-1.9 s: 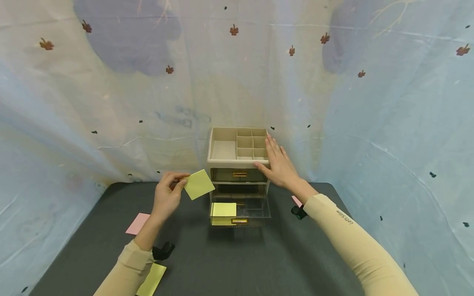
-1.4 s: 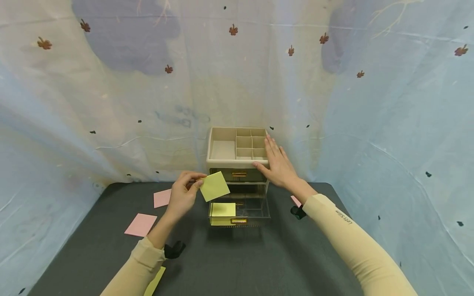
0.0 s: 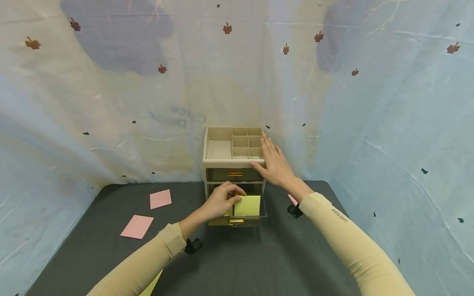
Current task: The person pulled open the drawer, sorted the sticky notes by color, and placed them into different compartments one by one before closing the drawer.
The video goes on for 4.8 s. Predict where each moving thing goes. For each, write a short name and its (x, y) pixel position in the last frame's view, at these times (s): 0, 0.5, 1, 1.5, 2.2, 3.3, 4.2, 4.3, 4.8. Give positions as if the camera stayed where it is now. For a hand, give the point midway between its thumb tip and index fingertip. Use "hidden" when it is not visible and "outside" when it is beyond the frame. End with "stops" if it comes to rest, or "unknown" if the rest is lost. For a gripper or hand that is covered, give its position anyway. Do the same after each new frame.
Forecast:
left hand: (241, 198) (242, 204) (241, 204) (240, 205) (239, 210) (223, 200) (171, 214) (164, 217) (144, 244)

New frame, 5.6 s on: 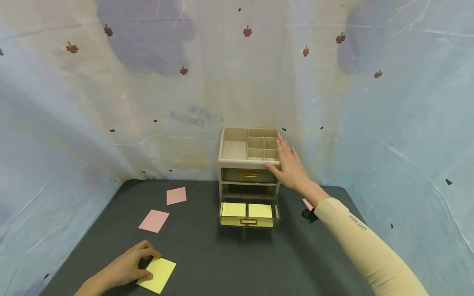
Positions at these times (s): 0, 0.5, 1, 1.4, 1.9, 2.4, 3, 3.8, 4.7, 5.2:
yellow sticky note pad: (156, 275) (157, 274) (156, 274) (157, 272) (159, 266) (166, 252) (181, 230) (199, 204) (230, 193) (242, 199)
left hand: (154, 270) (154, 271) (153, 268) (153, 259) (154, 253) (159, 240) (169, 221) (186, 195) (217, 184) (233, 189)

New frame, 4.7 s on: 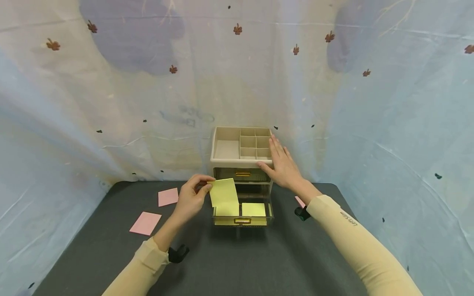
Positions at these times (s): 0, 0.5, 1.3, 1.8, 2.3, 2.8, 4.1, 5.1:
yellow sticky note pad: (224, 192) (235, 197) (240, 204) stops
left hand: (210, 183) (226, 188) (234, 201) (233, 204) (233, 205) (234, 208) (234, 200) (234, 227)

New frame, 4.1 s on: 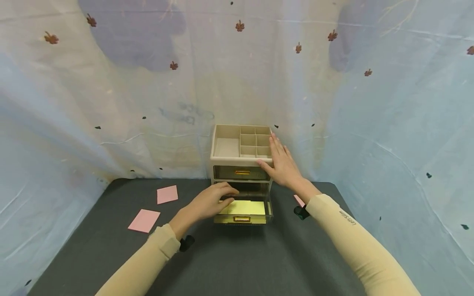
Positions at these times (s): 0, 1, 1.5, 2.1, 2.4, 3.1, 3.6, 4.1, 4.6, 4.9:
clear divided drawer with gold handle: (242, 211) (242, 211) (242, 211) (242, 211) (242, 211) (241, 209) (241, 206) (242, 202) (243, 198) (243, 195)
left hand: (233, 199) (233, 226) (240, 239) (239, 229) (238, 226) (237, 220) (237, 216) (238, 211) (238, 206) (239, 202)

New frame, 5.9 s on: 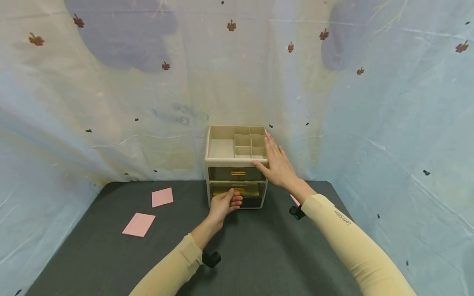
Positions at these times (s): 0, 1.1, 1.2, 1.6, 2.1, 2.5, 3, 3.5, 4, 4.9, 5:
clear drawer with gold handle: (238, 202) (238, 202) (238, 202) (238, 202) (236, 202) (237, 202) (237, 202) (237, 205) (237, 209) (237, 218) (237, 219)
left hand: (234, 192) (230, 195) (229, 198) (229, 205) (230, 205) (231, 204) (231, 205) (231, 208) (231, 214) (230, 227) (231, 229)

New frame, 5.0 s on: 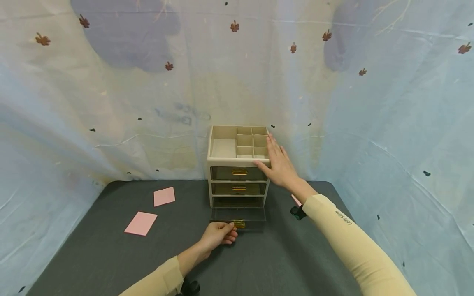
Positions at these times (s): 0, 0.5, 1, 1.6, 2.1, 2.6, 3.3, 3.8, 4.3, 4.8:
left hand: (233, 229) (233, 236) (233, 236) (228, 241) (212, 232) (189, 221) (161, 211) (145, 211) (143, 220) (143, 223)

